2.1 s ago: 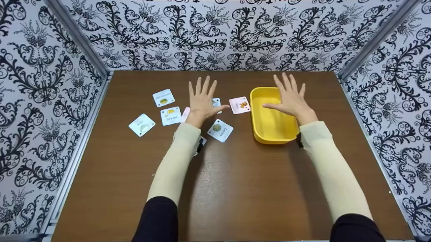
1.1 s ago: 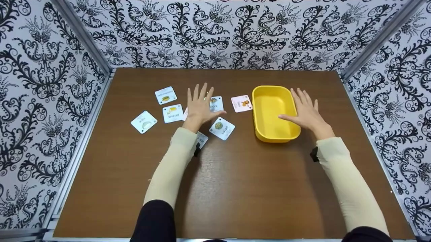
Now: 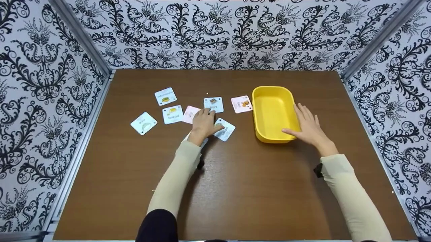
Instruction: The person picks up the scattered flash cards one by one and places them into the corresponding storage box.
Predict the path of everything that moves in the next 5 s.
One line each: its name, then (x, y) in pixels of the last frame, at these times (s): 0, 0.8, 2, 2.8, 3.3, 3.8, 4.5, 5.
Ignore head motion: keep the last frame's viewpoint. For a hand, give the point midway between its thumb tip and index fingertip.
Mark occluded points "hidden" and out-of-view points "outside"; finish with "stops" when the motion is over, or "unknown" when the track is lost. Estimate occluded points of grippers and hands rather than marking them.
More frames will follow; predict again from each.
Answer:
light blue salad flash card: (223, 129) (223, 129) (227, 124) (245, 110) (259, 117) (267, 130) stops
left hand: (220, 121) (221, 128) (223, 118) (240, 102) (253, 111) (258, 117) (254, 120) (239, 125)
right hand: (290, 119) (292, 124) (291, 127) stops

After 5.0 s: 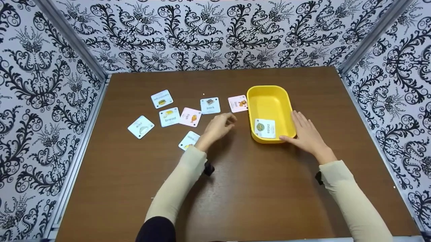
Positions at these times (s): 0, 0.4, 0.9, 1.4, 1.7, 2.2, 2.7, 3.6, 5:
light blue ice cream flash card: (190, 142) (190, 142) (190, 142) (190, 142) (192, 143) (192, 144) (201, 136) (232, 123) (264, 114)
left hand: (236, 125) (219, 124) (202, 128) (195, 136) (194, 138) (192, 137) (194, 134) (226, 128) (259, 120)

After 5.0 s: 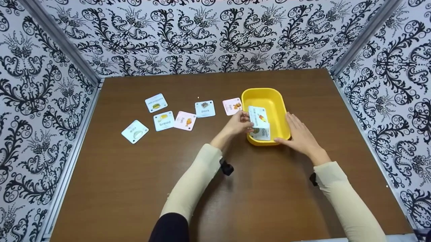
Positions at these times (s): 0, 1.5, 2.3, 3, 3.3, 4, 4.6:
light blue ice cream flash card: (259, 117) (270, 131) stops
left hand: (253, 123) (236, 111) (186, 114) (183, 120) stops

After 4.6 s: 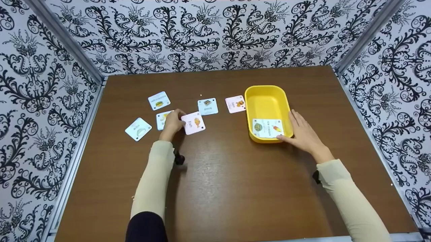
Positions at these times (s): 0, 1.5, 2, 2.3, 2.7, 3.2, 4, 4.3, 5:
pink fish flash card: (193, 123) (212, 115) (230, 114) (241, 113) (255, 113) (260, 118) (264, 122) stops
left hand: (186, 121) (203, 114) (221, 112) (232, 111) (248, 111) (253, 114) (250, 109) (231, 105) (202, 104)

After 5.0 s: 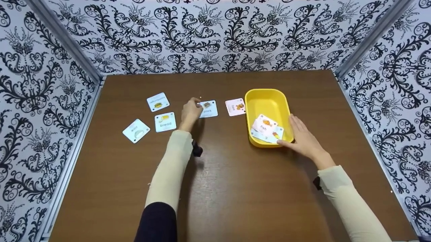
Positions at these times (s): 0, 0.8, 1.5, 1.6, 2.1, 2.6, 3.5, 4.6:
light blue pork flash card: (208, 109) (208, 109) (208, 112) (208, 112) (210, 115) (213, 114) (235, 108) (257, 110)
left hand: (202, 107) (202, 112) (202, 115) (202, 115) (203, 115) (207, 113) (229, 106) (252, 107)

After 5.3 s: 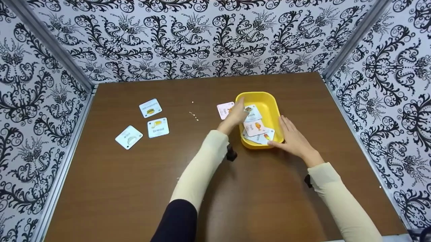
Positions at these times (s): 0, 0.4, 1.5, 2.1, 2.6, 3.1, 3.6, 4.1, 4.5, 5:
light blue bread flash card: (158, 128) (158, 128) (158, 128) (160, 129) (163, 131) (164, 126) (169, 121) (182, 114) (198, 110) (218, 109)
left hand: (246, 105) (223, 101) (156, 124) (156, 129) (158, 132) (157, 125) (163, 119) (177, 112) (193, 108) (215, 106)

